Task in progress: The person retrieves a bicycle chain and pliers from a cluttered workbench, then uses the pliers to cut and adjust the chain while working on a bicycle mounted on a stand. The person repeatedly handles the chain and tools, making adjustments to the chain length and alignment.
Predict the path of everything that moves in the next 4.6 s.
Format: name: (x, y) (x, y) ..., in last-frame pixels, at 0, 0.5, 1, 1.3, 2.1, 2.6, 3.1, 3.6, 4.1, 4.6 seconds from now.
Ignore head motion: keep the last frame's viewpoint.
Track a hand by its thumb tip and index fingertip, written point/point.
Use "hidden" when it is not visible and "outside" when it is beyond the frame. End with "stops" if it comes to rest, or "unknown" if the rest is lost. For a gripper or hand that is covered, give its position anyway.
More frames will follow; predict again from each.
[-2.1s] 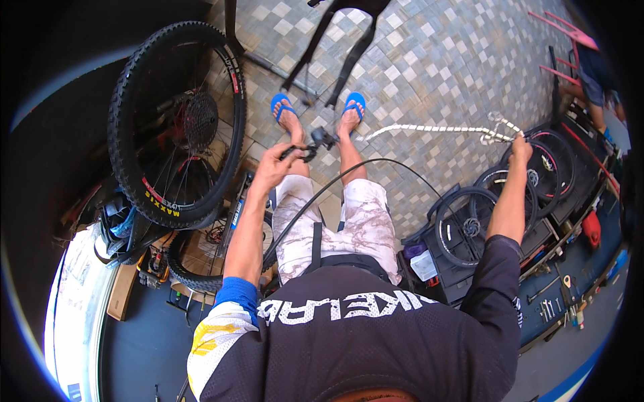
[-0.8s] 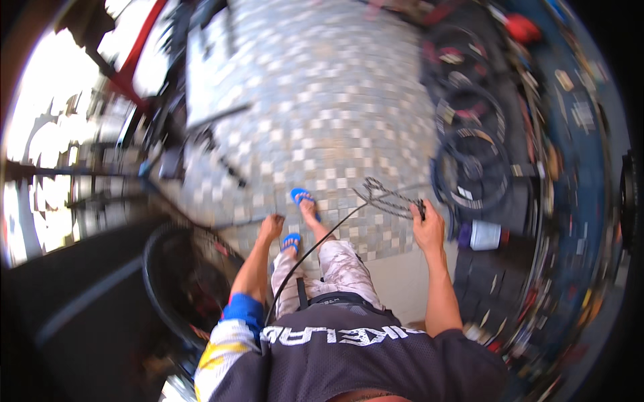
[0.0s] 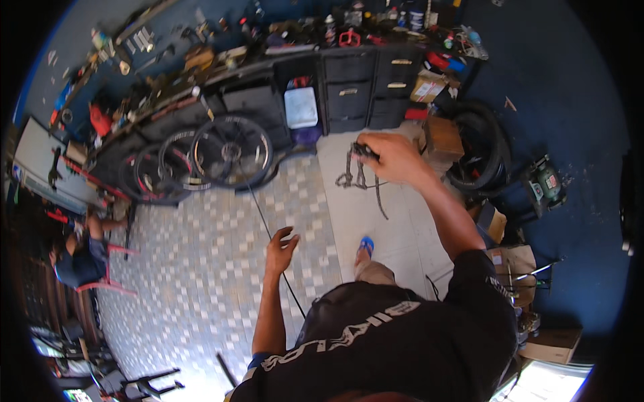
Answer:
bicycle chain: (355, 176) (421, 11) outside outside outside (463, 6) (470, 11) (472, 12) outside outside
black-handled chain pliers: (366, 152) outside hidden hidden outside (483, 0) (489, 6) (489, 9) outside outside
purple toothbrush: hidden hidden hidden hidden (409, 56) (411, 60) (421, 33) stops
left hand: (297, 239)/(289, 229) (400, 117)/(378, 94) (387, 66)/(405, 81) (393, 55)/(394, 59) (395, 57)/(395, 52) (399, 55)/(397, 53) (423, 44)/(423, 47) (433, 46)/(426, 47) (438, 47)/(440, 47) (415, 38)/(408, 31)
right hand: (355, 155)/(361, 144) outside outside outside outside outside (481, 6)/(484, 7) (482, 8)/(484, 10) unknown

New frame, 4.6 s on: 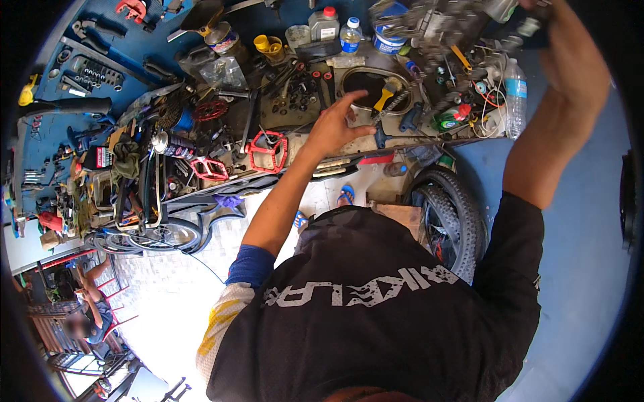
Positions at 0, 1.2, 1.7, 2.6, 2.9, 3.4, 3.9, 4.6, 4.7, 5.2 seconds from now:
bicycle chain: (443, 45) (333, 142) stops
black-handled chain pliers: (535, 15) (346, 122) (351, 116) (417, 55) hidden hidden hidden hidden hidden hidden
left hand: (374, 134)/(363, 97) (314, 148)/(313, 137) (311, 145)/(307, 136) (299, 169)/(295, 163) (286, 179)/(281, 171) (269, 225)/(265, 223) (268, 235)/(263, 227) (292, 229)/(284, 221) (288, 230)/(280, 222) (260, 233)/(254, 227)

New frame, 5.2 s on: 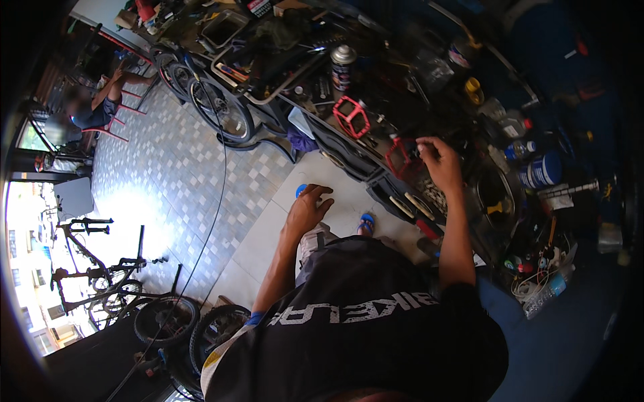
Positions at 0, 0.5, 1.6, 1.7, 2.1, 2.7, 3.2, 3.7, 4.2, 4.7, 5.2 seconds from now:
yellow-handled tool: (552, 229) (552, 229) (552, 229) (552, 229) (552, 229) (573, 243) (540, 230) (557, 233) (547, 226) stops
left hand: (332, 201)/(330, 191) (256, 144)/(256, 134) (331, 129)/(319, 132) (342, 137)/(331, 140) (407, 200)/(403, 197) (351, 207)/(347, 206) (292, 246)/(291, 244) (365, 227)/(362, 225) (493, 231)/(500, 228) stops
right hand: (420, 146)/(419, 142) (310, 85)/(311, 77) (463, 183)/(471, 178) (517, 205)/(523, 202) (543, 241)/(550, 243) (570, 249)/(573, 256) (544, 244)/(551, 246) (558, 239)/(558, 247) (531, 270)/(542, 262) (480, 266)/(487, 263) (482, 269)/(486, 266)

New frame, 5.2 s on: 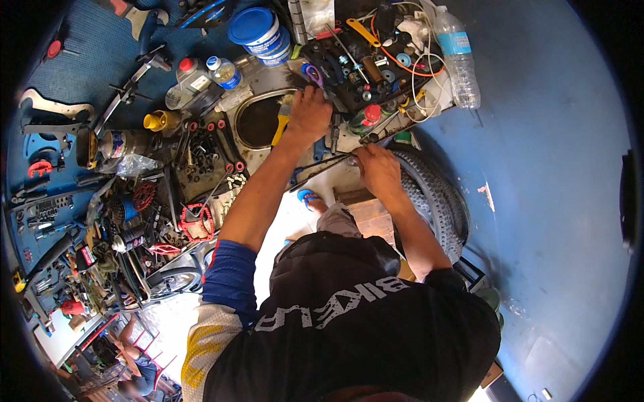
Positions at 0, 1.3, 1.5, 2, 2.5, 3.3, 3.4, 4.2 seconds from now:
blue T-handle hex key: hidden (198, 292) (214, 349) (253, 394) outside outside (251, 401) (271, 364)
left hand: (323, 124)/(321, 107) (208, 305)/(195, 309) (225, 359)/(215, 362) outside outside outside outside (294, 390)/(294, 388)
right hand: (359, 161)/(359, 153) (207, 297)/(194, 288) (221, 351)/(211, 347) (254, 398)/(252, 397) outside outside outside (278, 368)/(273, 365)

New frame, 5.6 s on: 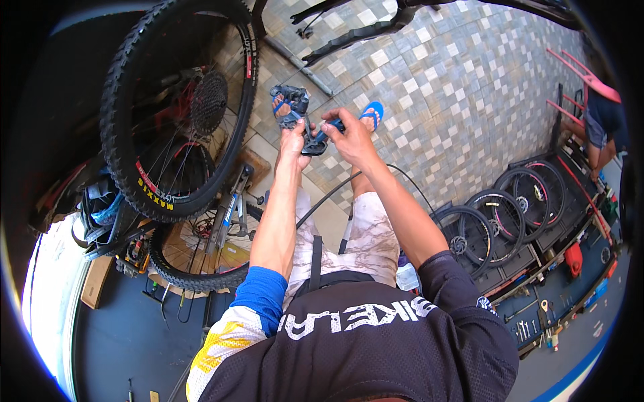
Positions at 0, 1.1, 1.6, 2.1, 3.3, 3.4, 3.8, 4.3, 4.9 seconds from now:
black rear derailleur: (300, 121) (307, 120) (315, 119) (322, 124) (320, 121) (316, 121) stops
blue T-handle hex key: (331, 129) (336, 129) (340, 131) (337, 142) (348, 138) (341, 136) stops
left hand: (302, 117)/(301, 115) (310, 122)/(312, 121) (313, 125)/(320, 125) (319, 129)/(329, 130) (316, 128)/(325, 129) stops
right hand: (324, 127)/(328, 117) (326, 132)/(338, 124) (324, 135)/(338, 127) (332, 125)/(350, 129) (344, 147)/(337, 140) (341, 145)/(337, 128) (340, 134)/(336, 131) (338, 130)/(340, 128) (335, 129)/(343, 127)

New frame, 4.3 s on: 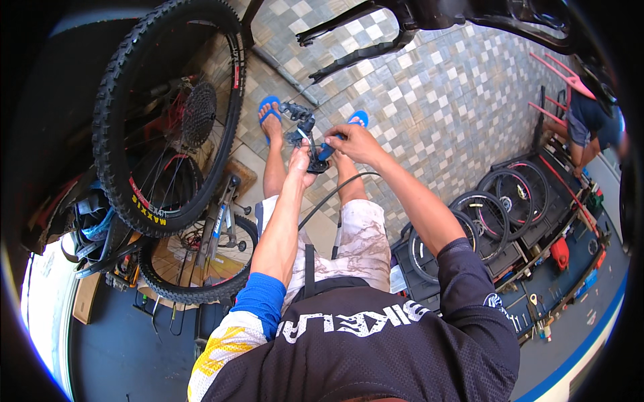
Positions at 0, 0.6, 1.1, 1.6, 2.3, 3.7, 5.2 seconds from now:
black rear derailleur: (305, 132) (303, 131) (306, 144) (309, 146) (306, 148) (315, 147) (319, 152)
blue T-handle hex key: (328, 149) (329, 146) (314, 129) (314, 135) (311, 138) (328, 144) (330, 143)
left hand: (302, 138)/(309, 141) (302, 136)/(309, 139) (315, 147)/(314, 149) (320, 150)/(317, 152) (315, 155)/(312, 156) (320, 159)/(316, 149) (329, 162)/(325, 158)
right hand: (327, 142)/(329, 140) (324, 142)/(332, 139) (314, 124)/(322, 121) (311, 130)/(322, 128) (303, 150)/(328, 146) (333, 154)/(326, 139) (330, 145)/(334, 136)

